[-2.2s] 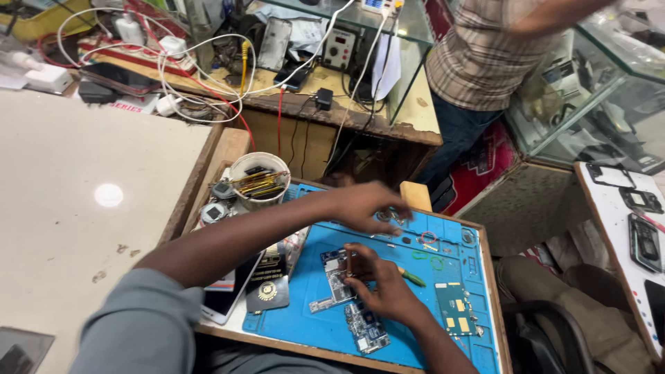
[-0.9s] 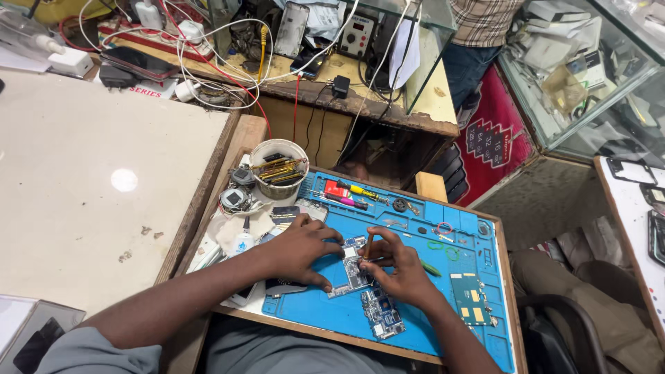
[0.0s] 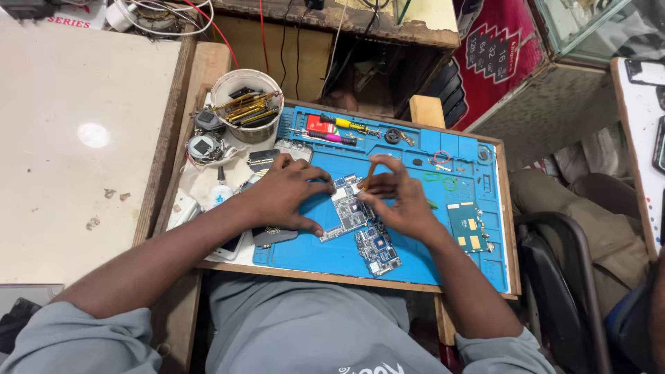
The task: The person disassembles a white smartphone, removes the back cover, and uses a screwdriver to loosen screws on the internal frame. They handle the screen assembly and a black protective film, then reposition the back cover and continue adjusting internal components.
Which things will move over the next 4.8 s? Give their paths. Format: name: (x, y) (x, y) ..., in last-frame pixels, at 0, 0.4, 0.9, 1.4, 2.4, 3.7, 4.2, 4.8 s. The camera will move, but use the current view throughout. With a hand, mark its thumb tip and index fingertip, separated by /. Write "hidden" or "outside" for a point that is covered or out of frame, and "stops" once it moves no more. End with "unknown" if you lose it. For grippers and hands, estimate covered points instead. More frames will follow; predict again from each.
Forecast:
orange-handled screwdriver: (367, 181) (358, 183) (354, 185) (356, 187) (356, 186) (348, 182) stops
left hand: (318, 240)/(331, 193) (325, 240)/(328, 188) (323, 240)/(328, 189) (322, 243)/(328, 190) (335, 235)/(334, 179) (326, 234)/(327, 177) (331, 234)/(332, 178) (329, 234)/(333, 181)
right hand: (362, 198)/(372, 158) (351, 201)/(364, 168) (351, 204)/(357, 167) (353, 208)/(362, 174) (357, 204)/(354, 174) (349, 204)/(352, 173) stops

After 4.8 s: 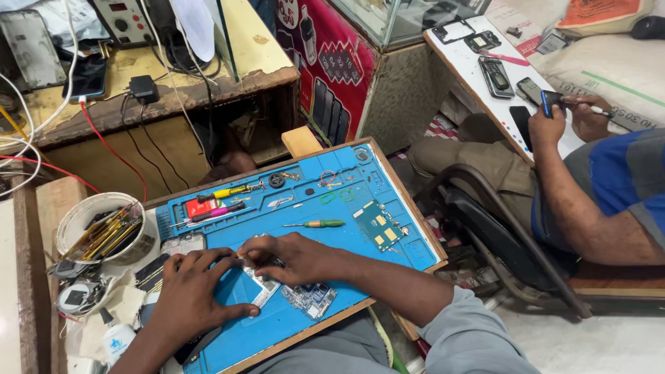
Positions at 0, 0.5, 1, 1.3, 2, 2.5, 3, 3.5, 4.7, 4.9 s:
left hand: (254, 317)/(237, 261) (253, 313)/(235, 253) (243, 315)/(226, 257) (243, 316)/(224, 261) (246, 314)/(232, 259) (244, 317)/(230, 264) (243, 315)/(227, 261) stops
right hand: (259, 278)/(239, 248) (257, 275)/(235, 250) (250, 276)/(228, 246) (251, 272)/(233, 242) (252, 267)/(240, 237) (253, 271)/(241, 244) (257, 266)/(238, 242) (254, 268)/(237, 244) stops

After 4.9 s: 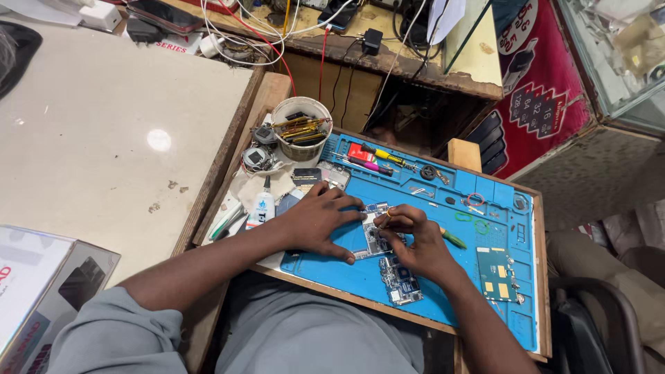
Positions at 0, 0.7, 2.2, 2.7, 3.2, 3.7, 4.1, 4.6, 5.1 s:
orange-handled screwdriver: (382, 222) (383, 220) (385, 218) (403, 210) (398, 226) (418, 225) (417, 226) (420, 225) (428, 220)
black protective film: (313, 248) (313, 248) (347, 172) (362, 197) (367, 215) (382, 214) (393, 212) (394, 211) (400, 204)
white smartphone: (288, 217) (288, 217) (288, 217) (288, 217) (288, 217) (270, 232) (272, 223) (280, 232) (311, 205)
left hand: (351, 265)/(361, 217) (318, 190)/(317, 168) (318, 154)/(320, 149) (331, 172)/(329, 164) (349, 185)/(353, 176) (280, 238)/(313, 202) (269, 230)/(297, 194) (281, 226)/(296, 191) (311, 205)/(316, 175)
right hand: (383, 234)/(393, 210) (379, 238)/(392, 204) (379, 237)/(393, 204) (393, 229)/(411, 197) (404, 233)/(393, 207) (404, 219)/(404, 212) (404, 222)/(404, 213) (403, 221)/(406, 212) (404, 218)/(411, 210)

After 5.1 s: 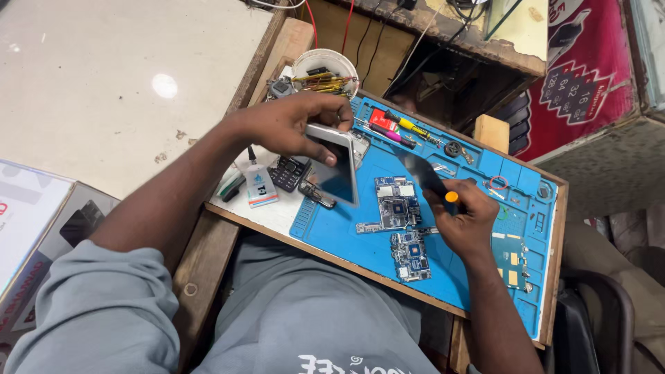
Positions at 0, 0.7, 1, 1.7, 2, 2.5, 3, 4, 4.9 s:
orange-handled screwdriver: (452, 197) (488, 189) (487, 189) (483, 189) (484, 189) (485, 191) (493, 191) (487, 189) (468, 197)
black protective film: (426, 177) (464, 158) (464, 159) (464, 156) (466, 160) (458, 165) (463, 162) (455, 162) (439, 174)
white smartphone: (332, 166) (411, 173) (410, 172) (413, 169) (409, 166) (392, 115) (384, 117) (371, 135) (354, 108)
left hand: (332, 167)/(341, 134) (373, 192)/(365, 197) (368, 185)/(358, 191) (371, 188)/(347, 190) (365, 184)/(338, 185) (361, 123)/(336, 97) (357, 118)/(334, 93) (365, 150)/(370, 135) (367, 157)/(377, 157)
right hand: (426, 192)/(435, 184) (451, 184)/(461, 179) (450, 186)/(460, 178) (450, 187)/(459, 177) (449, 186)/(456, 180) (447, 186)/(455, 182) (452, 184)/(456, 188) (447, 184)/(452, 192) (435, 196)/(446, 193)

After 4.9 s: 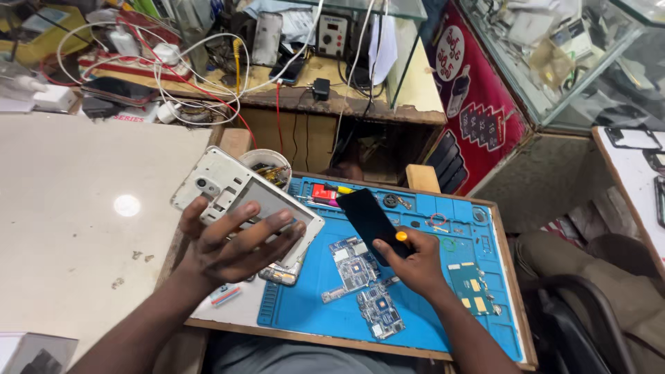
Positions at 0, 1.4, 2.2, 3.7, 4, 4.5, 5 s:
orange-handled screwdriver: (401, 237) (384, 239) (384, 241) (383, 242) (380, 242) (381, 243) (381, 234)
black protective film: (372, 223) (356, 227) (357, 230) (356, 229) (355, 230) (354, 232) (363, 230)
white smartphone: (247, 206) (279, 220) (274, 221) (323, 292) (323, 288) (319, 289) (306, 268)
left hand: (292, 231)/(297, 230) (313, 248)/(316, 245) (308, 242)/(311, 246) (324, 321)/(328, 340) (322, 311)/(317, 331) (325, 315)/(319, 335) (309, 295)/(301, 293)
right hand: (374, 244)/(383, 238) (367, 248)/(375, 238) (367, 249)/(374, 239) (366, 252)/(377, 241) (366, 252)/(375, 240) (366, 253)/(374, 240) (370, 250)/(374, 228)

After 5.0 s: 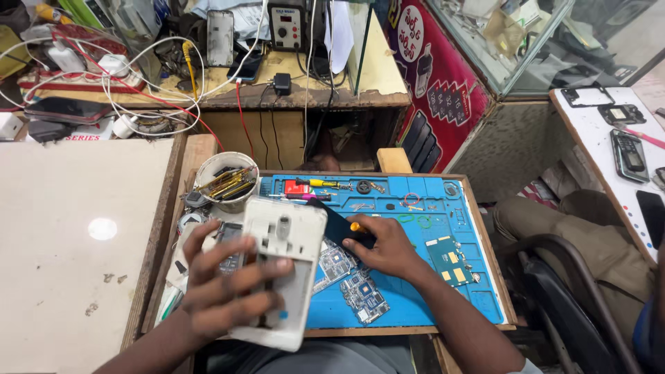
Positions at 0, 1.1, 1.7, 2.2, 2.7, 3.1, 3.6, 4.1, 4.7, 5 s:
orange-handled screwdriver: (355, 226) hidden (362, 244) hidden hidden hidden hidden hidden hidden hidden
black protective film: (338, 224) (334, 225) (374, 192) (374, 209) (378, 220) (381, 227) (375, 234) (364, 244) (357, 248) (361, 246)
white smartphone: (276, 272) (271, 266) (289, 265) (304, 274) (304, 278) (306, 278) (307, 278) (306, 280) (308, 282) (311, 282)
left hand: (283, 299)/(273, 298) (251, 234)/(290, 229) (259, 213)/(310, 221) (281, 235)/(327, 236) (283, 242)/(325, 234) (285, 243)/(326, 234) (287, 243)/(325, 232) (285, 243)/(322, 233) (288, 252)/(316, 239) (288, 250)/(315, 238)
right hand: (346, 243)/(348, 221) (345, 241)/(351, 232) (374, 206)/(361, 212) (339, 239)/(338, 233) (337, 242)/(337, 237) (337, 242)/(333, 238) (337, 244)/(335, 239) (332, 247)/(333, 240) (326, 251)/(335, 241) (322, 255)/(331, 245)

